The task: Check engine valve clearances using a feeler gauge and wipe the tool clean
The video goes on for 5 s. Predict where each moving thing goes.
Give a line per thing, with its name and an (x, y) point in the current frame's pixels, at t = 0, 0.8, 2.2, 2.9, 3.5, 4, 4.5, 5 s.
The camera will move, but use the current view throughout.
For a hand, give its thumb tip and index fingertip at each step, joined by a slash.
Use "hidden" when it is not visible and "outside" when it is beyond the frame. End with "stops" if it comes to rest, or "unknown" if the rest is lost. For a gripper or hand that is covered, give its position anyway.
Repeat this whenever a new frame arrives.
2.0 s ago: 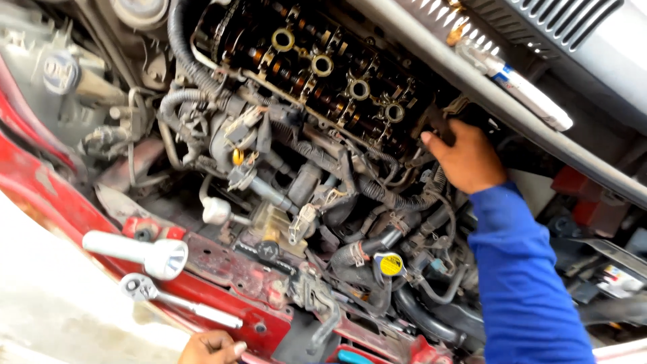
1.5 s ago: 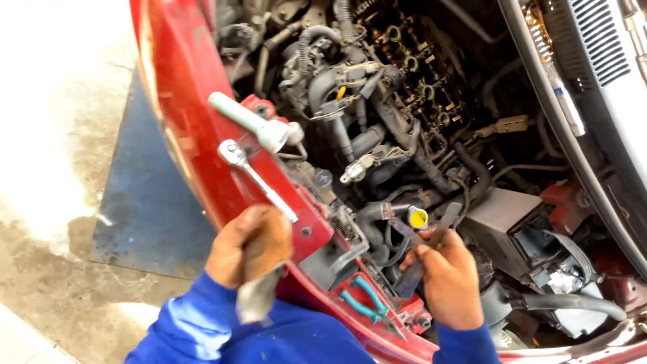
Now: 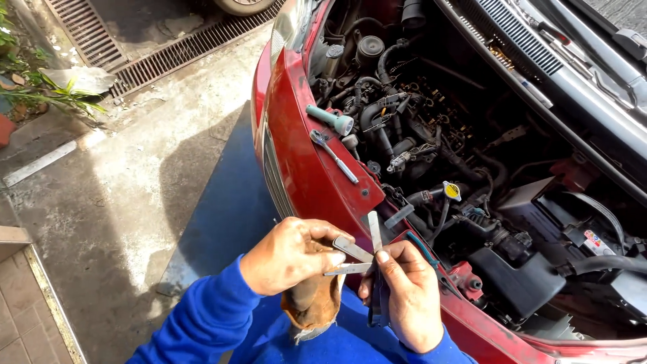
metal feeler gauge set: (372, 268) (364, 271) (354, 267) (351, 266) (353, 268) (353, 266) (355, 255) (369, 233)
dirty orange-brown rag: (311, 301) (318, 309) (304, 309) (283, 287) (293, 295) (295, 293) (304, 294) (329, 270)
left hand: (344, 259)/(354, 245) (328, 251)/(334, 258) (320, 246)/(327, 257) (330, 248)/(318, 226) (348, 241)/(337, 240) (341, 230)/(340, 227) (335, 242)/(340, 232) (357, 219)/(360, 213)
right hand: (381, 252)/(380, 266) (369, 254)/(369, 265) (363, 260)/(354, 261) (353, 267)/(343, 262) (356, 270)/(347, 265) (355, 267)/(347, 266) (355, 252)/(352, 251) (355, 240)/(366, 234)

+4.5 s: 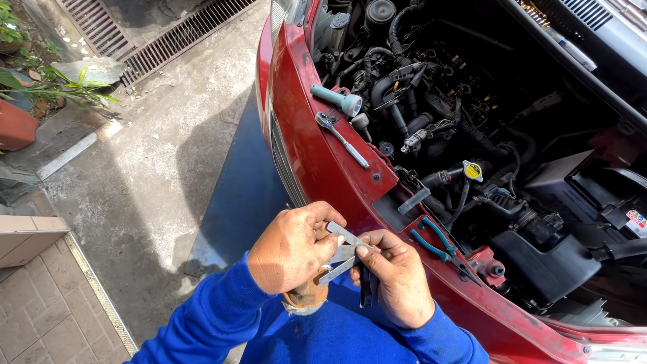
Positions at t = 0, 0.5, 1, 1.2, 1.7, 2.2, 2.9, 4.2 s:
metal feeler gauge set: (359, 253) (375, 228) (419, 159) (433, 145) (512, 111) (506, 115) (494, 114) (500, 118)
dirty orange-brown rag: (305, 295) (331, 270) (389, 185) (401, 170) (352, 199) hidden hidden hidden
left hand: (337, 240)/(343, 229) (360, 215)/(364, 208) (396, 142)/(397, 146) (407, 144)/(402, 146) (376, 189)/(357, 191) (370, 197)/(356, 197) stops
right hand: (359, 248)/(357, 247) (361, 235)/(372, 227) (420, 161)/(418, 160) (445, 148)/(443, 144) (514, 112)/(513, 114) (503, 116)/(500, 116) (496, 114)/(493, 113) (502, 117)/(501, 118)

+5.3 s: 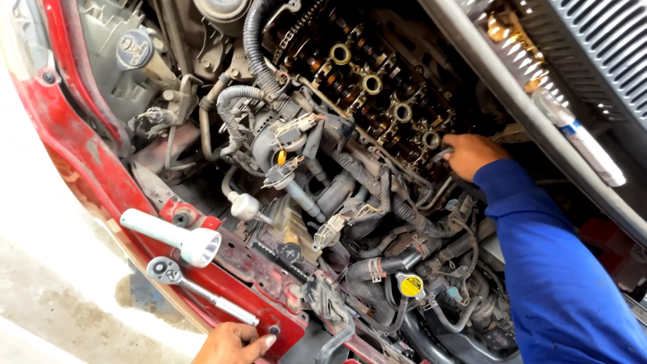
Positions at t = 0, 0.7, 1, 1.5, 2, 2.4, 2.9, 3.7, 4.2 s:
metal feeler gauge set: (443, 154) (486, 255) outside outside outside outside outside outside outside
left hand: (271, 339)/(245, 356) (269, 340)/(243, 360) outside outside outside outside outside outside outside
right hand: (448, 156)/(444, 141) (495, 261)/(496, 261) outside outside outside outside outside outside outside

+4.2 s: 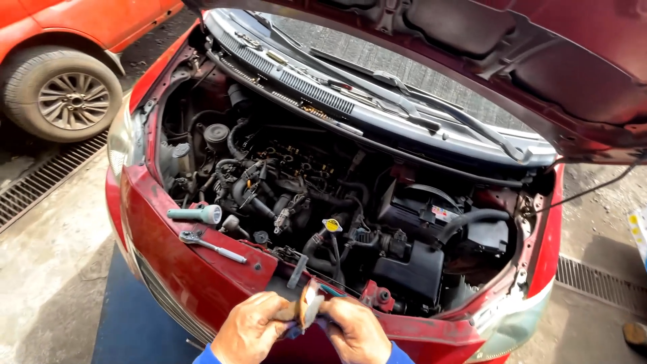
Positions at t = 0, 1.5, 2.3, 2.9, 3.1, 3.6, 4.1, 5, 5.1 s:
metal feeler gauge set: (314, 306) (346, 170) (333, 178) stops
dirty orange-brown rag: (298, 308) (193, 265) stops
left hand: (280, 321)/(288, 311) (204, 264)/(194, 277) (203, 268)/(192, 276) stops
right hand: (334, 323)/(319, 311) (349, 168)/(349, 166) (332, 179)/(330, 177) (335, 174)/(332, 172) stops

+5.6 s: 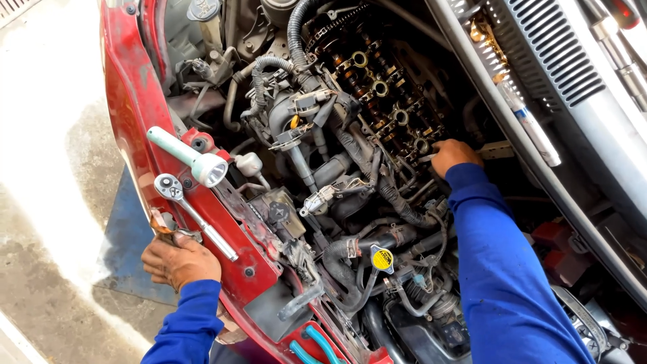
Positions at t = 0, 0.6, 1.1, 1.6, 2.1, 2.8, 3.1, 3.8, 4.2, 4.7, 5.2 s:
metal feeler gauge set: (427, 158) (423, 159) (423, 160) (425, 158) (459, 181) outside outside outside outside outside outside
dirty orange-brown rag: (165, 226) (163, 226) (164, 227) (166, 226) (170, 226) outside outside outside outside outside outside
left hand: (179, 236)/(165, 241) (179, 236)/(165, 241) (179, 236)/(165, 241) (181, 235)/(168, 242) (187, 235)/(170, 238) outside outside outside outside outside outside
right hand: (440, 156)/(437, 146) (434, 157)/(432, 148) (433, 158)/(431, 150) (435, 156)/(436, 145) (464, 189)/(470, 181) outside outside outside outside outside outside

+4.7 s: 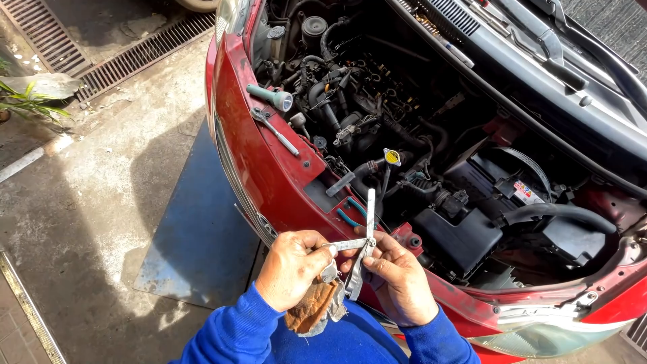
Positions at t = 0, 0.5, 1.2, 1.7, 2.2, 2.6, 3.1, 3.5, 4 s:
metal feeler gauge set: (365, 248) (363, 249) (342, 245) (341, 242) (355, 241) (359, 236) (356, 242) (379, 232) (373, 233)
dirty orange-brown rag: (316, 303) (311, 310) (300, 311) (299, 299) (310, 289) (317, 286) (314, 286) (321, 293) (319, 308)
left hand: (333, 248)/(328, 264) (332, 245)/(319, 267) (312, 253)/(312, 270) (311, 248)/(317, 258) (328, 248)/(332, 251) (331, 244)/(334, 246) (327, 249)/(336, 246) (344, 256)/(337, 262) (342, 252)/(343, 266)
right hand: (364, 260)/(357, 233) (361, 258)/(353, 235) (342, 260)/(330, 255) (340, 255)/(329, 255) (351, 248)/(339, 245) (347, 252)/(350, 245) (346, 255)/(341, 240) (367, 237)/(369, 236) (373, 241)/(361, 235)

